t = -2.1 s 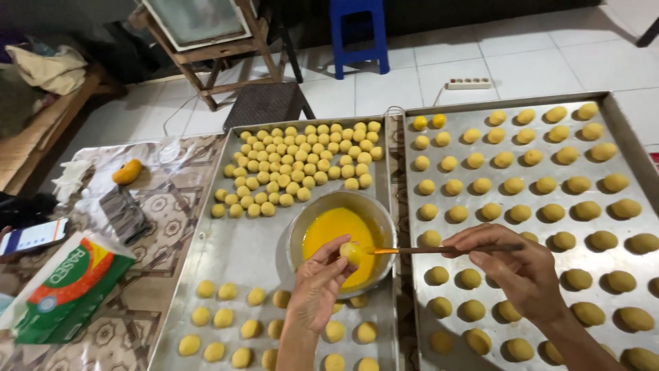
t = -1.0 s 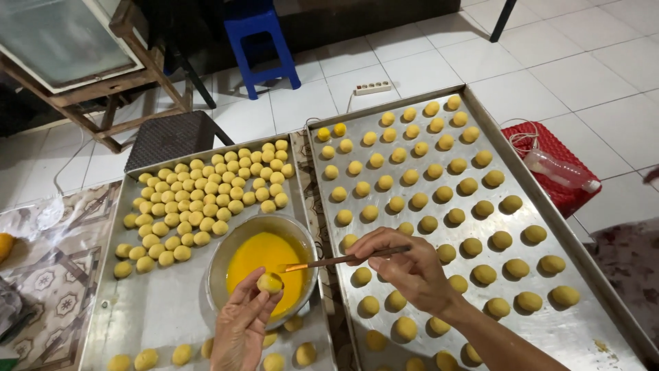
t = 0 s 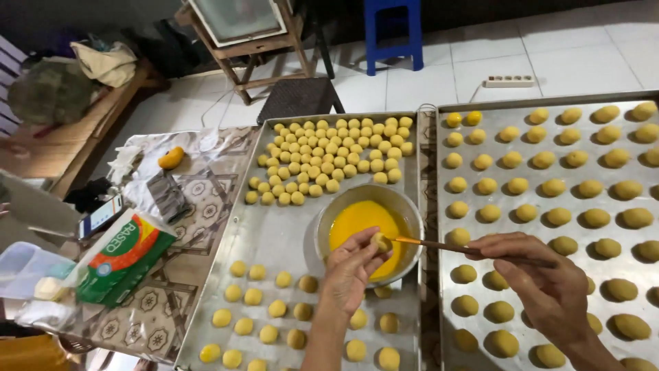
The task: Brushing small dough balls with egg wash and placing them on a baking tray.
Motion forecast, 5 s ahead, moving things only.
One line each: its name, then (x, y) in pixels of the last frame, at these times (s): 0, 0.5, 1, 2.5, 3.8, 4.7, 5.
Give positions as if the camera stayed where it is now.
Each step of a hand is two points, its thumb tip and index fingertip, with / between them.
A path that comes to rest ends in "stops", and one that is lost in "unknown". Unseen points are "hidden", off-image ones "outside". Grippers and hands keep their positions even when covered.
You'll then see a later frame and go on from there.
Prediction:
brown-handled pastry brush: (470, 250) (465, 260) (454, 260) (463, 269) (474, 224) (460, 229) (466, 227)
small yellow dough ball: (380, 242) (379, 240) (377, 239) (374, 239) (381, 244) (386, 256) (384, 248)
right hand: (500, 264)/(484, 251) (491, 273)/(477, 281) (479, 277)/(464, 267) (485, 287)/(469, 270) (509, 215)/(496, 222) (493, 215)/(483, 223) (503, 217)/(489, 222)

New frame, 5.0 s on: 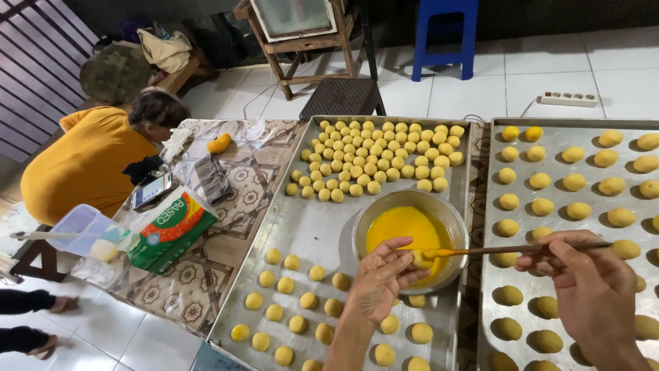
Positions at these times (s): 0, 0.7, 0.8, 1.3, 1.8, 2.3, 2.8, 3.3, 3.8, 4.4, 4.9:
brown-handled pastry brush: (515, 248) (523, 260) (521, 259) (515, 255) (514, 274) (507, 277) (507, 278) (509, 283) (509, 284) (510, 283) (493, 255)
small yellow dough ball: (422, 259) (413, 252) (413, 251) (417, 255) (411, 253) (409, 250) (412, 252) (411, 250) (414, 250) (412, 252) (405, 252)
left hand: (412, 257)/(410, 243) (406, 254)/(404, 237) (407, 253)/(406, 238) (410, 258)/(409, 238) (405, 257)/(399, 238) (402, 253)/(398, 233) (407, 254)/(399, 232) (405, 253)/(399, 233) (409, 257)/(403, 234) (408, 258)/(404, 236) (395, 254)/(394, 237)
right hand: (559, 244)/(542, 247) (561, 258)/(543, 261) (560, 257)/(544, 259) (552, 256)/(539, 254) (541, 287)/(531, 274) (534, 292)/(521, 281) (532, 295)/(519, 283) (531, 300)/(515, 285) (530, 302)/(517, 289) (532, 298)/(517, 285) (515, 264)/(502, 251)

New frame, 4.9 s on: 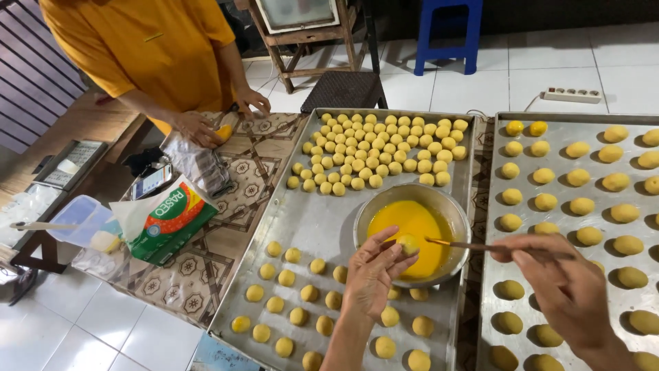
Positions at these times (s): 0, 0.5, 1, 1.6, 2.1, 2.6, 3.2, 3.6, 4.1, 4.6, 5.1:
brown-handled pastry brush: (496, 248) (463, 226) (503, 216) (497, 222) (465, 230) (477, 235) (491, 212) (507, 217) (496, 230) (510, 229) (517, 233)
right hand: (518, 257)/(505, 245) (472, 229)/(469, 223) (527, 207)/(517, 213) (518, 226)/(505, 221) (480, 236)/(477, 228) (498, 236)/(487, 235) (506, 211)/(497, 209) (539, 206)/(523, 214) (533, 223)/(520, 230) (549, 222)/(539, 229) (553, 228)/(538, 230)

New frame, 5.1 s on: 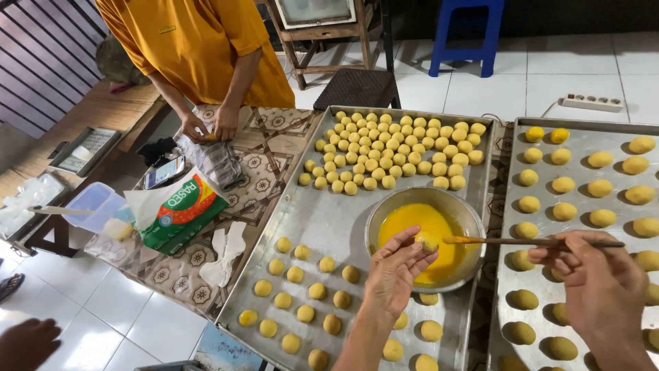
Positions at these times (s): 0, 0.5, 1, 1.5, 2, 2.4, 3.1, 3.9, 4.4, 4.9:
brown-handled pastry brush: (533, 242) (521, 243) (531, 245) (524, 250) (529, 249) (532, 250) (538, 271) (534, 278) (541, 277) (477, 255)
small yellow dough ball: (426, 242) (427, 244) (428, 243) (427, 245) (434, 244) (431, 247) (431, 244) (435, 242) (432, 241) (412, 242)
left hand: (420, 245)/(418, 229) (424, 249)/(421, 231) (423, 248)/(422, 230) (423, 249)/(417, 223) (431, 248)/(427, 225) (430, 252)/(426, 230) (433, 249)/(427, 226) (436, 254)/(426, 225) (433, 253)/(424, 223) (416, 252)/(403, 223)
right hand: (572, 239)/(556, 241) (558, 236)/(544, 246) (576, 239)/(557, 244) (569, 246)/(552, 249) (569, 245)/(554, 247) (579, 245)/(559, 248) (576, 290)/(563, 278) (569, 295)/(553, 282) (570, 295)/(557, 285) (486, 264)/(477, 253)

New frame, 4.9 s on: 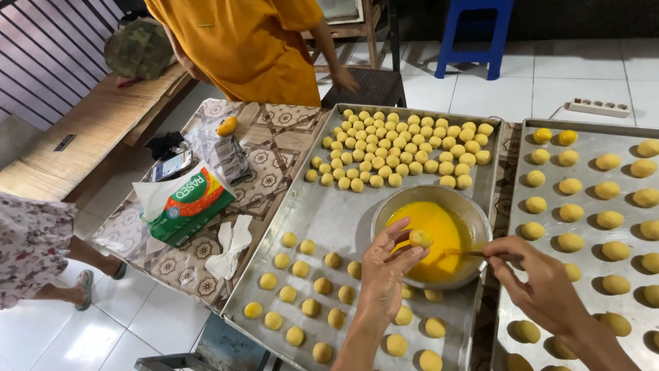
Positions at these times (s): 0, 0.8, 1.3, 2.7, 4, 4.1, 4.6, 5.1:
brown-handled pastry brush: (484, 255) (555, 236) (555, 258) (531, 273) (531, 293) (530, 293) (515, 299) (509, 304)
small yellow dough ball: (420, 239) (427, 238) (430, 235) (438, 236) (445, 234) stops
left hand: (424, 250)/(410, 221) (434, 249)/(417, 218) (435, 245)/(419, 217) (444, 248)/(429, 219) (425, 229)/(436, 222) stops
right hand: (493, 263)/(484, 253) (598, 236)/(582, 235) (583, 266)/(569, 264) (549, 287)/(539, 277) (548, 311)/(534, 301) (550, 317)/(533, 305) (545, 337)/(521, 300) (543, 332)/(524, 320)

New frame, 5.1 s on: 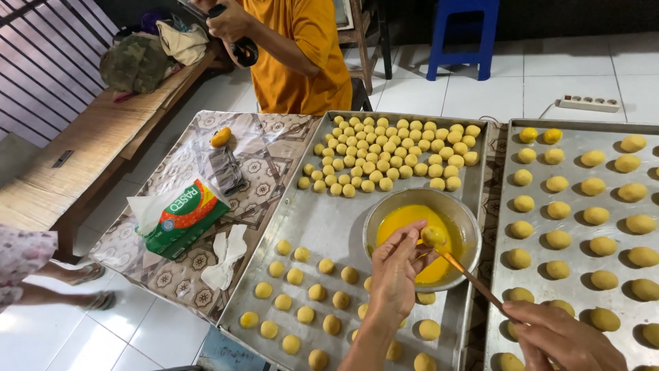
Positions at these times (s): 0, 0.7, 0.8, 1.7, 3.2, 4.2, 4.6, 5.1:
brown-handled pastry brush: (498, 304) (529, 294) (536, 293) (503, 301) (495, 228) (555, 222) (543, 237) (546, 258)
small yellow dough ball: (433, 237) (430, 243) (430, 244) (434, 241) (418, 244) (425, 245) stops
left hand: (416, 232)/(425, 223) (416, 239)/(421, 227) (417, 239)/(423, 227) (405, 231)/(422, 225) (394, 237)/(408, 229) (402, 237)/(414, 229) (405, 236)/(418, 230) (409, 236)/(422, 229)
right hand: (532, 330)/(513, 319) (550, 306)/(539, 299) (558, 308)/(549, 305) (529, 343)/(511, 316) (507, 230)/(502, 223) (576, 213)/(573, 217) (584, 233)/(566, 234) (579, 261)/(557, 255)

